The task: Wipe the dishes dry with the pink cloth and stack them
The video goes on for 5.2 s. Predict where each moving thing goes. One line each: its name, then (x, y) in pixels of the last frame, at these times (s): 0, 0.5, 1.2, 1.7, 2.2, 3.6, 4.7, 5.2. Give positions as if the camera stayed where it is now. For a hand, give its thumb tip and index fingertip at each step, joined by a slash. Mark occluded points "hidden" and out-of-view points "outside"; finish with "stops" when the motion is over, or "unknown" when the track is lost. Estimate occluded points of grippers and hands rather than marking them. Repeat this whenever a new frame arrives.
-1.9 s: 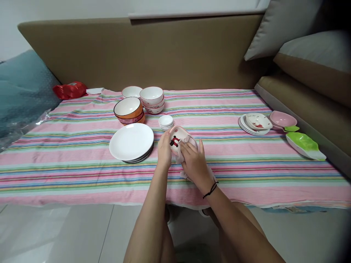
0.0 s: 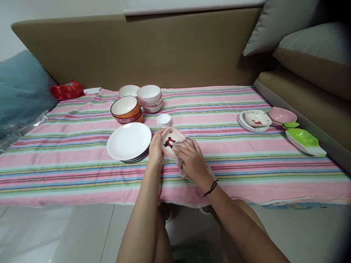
pink square dish with cat picture: (174, 142) (175, 140) (174, 140) (171, 140) (172, 149) (185, 140) (180, 142) (184, 144)
left hand: (163, 132)/(168, 130) (157, 128)/(172, 130) (165, 132)/(173, 134) (158, 132)/(164, 136) (165, 135)/(172, 141) (183, 137)/(187, 134) (181, 140)/(179, 137) (190, 145)/(190, 146)
right hand: (182, 156)/(172, 151) (185, 147)/(179, 148) (184, 153)/(177, 141) (182, 157)/(171, 147) (183, 159)/(170, 146) (192, 142)/(189, 129) (192, 144)/(179, 135) (189, 139)/(186, 136)

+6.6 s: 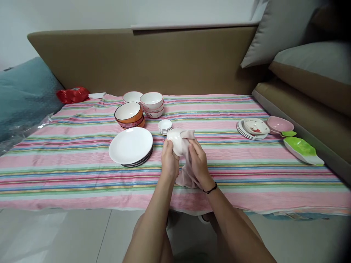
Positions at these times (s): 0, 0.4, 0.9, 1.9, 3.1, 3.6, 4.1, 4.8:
pink square dish with cat picture: (178, 142) (183, 147) (186, 150) (186, 148) (192, 143) (191, 144) (190, 146) (183, 157)
pink cloth: (188, 164) (188, 167) (188, 171) (188, 166) (196, 166) (193, 170) (190, 173) (194, 178)
left hand: (173, 138)/(174, 135) (181, 143)/(183, 145) (188, 145)/(192, 150) (187, 146)/(185, 154) (198, 153)/(204, 150) (187, 146)/(180, 137) (177, 145)/(177, 139) (178, 145)/(180, 140)

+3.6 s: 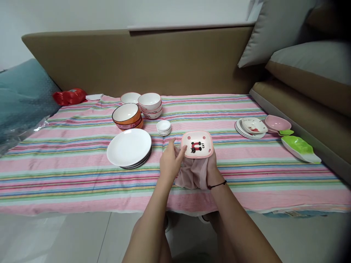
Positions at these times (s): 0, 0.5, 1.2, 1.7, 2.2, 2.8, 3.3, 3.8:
pink square dish with cat picture: (190, 145) (190, 146) (183, 158) (186, 145) (185, 139) (233, 133) (257, 121) (255, 122)
pink cloth: (192, 170) (190, 174) (194, 179) (192, 175) (189, 172) (194, 167) stops
left hand: (186, 146)/(179, 138) (177, 146)/(176, 140) (177, 145)/(179, 141) (178, 145)/(180, 147) (177, 140)/(179, 136) (196, 155)/(190, 142) (193, 155)/(192, 148) (193, 155)/(193, 148)

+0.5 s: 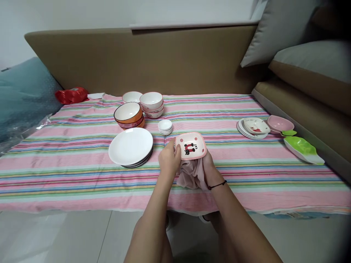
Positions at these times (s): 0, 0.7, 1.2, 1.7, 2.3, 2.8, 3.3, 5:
pink square dish with cat picture: (191, 145) (184, 157) (187, 144) (186, 138) (234, 133) (259, 120) (257, 122) (255, 121)
pink cloth: (191, 173) (195, 179) (193, 174) (190, 172) (195, 167) stops
left hand: (178, 145)/(177, 139) (178, 145)/(181, 140) (179, 144)/(181, 146) (178, 139)/(181, 135) (198, 155)/(191, 142) (194, 155)/(193, 147) stops
right hand: (197, 139)/(186, 142) (189, 149)/(189, 152) (196, 143)/(195, 142) (189, 144)/(189, 141) (239, 136)/(239, 139) (267, 121)/(265, 121) (262, 122)/(261, 122) (244, 123)/(245, 121)

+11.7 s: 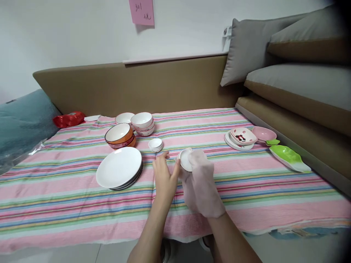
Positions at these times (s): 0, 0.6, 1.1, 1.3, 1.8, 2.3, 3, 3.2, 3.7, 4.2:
pink cloth: hidden hidden (198, 182) (199, 184) (194, 183) (186, 182) (185, 183) (186, 181) (185, 178) (185, 181)
small white sauce dish: (188, 160) (179, 169) (170, 166) (174, 166) (179, 165) (178, 166) (179, 160) (180, 160) (178, 161) (180, 164)
left hand: (177, 159)/(170, 152) (175, 163)/(180, 168) (165, 160)/(170, 171) (168, 160)/(174, 169) (175, 161)/(180, 157) (171, 159)/(177, 162) (175, 163)/(174, 153) (176, 164)/(176, 153) (172, 160)/(172, 156) (175, 161)/(176, 158)

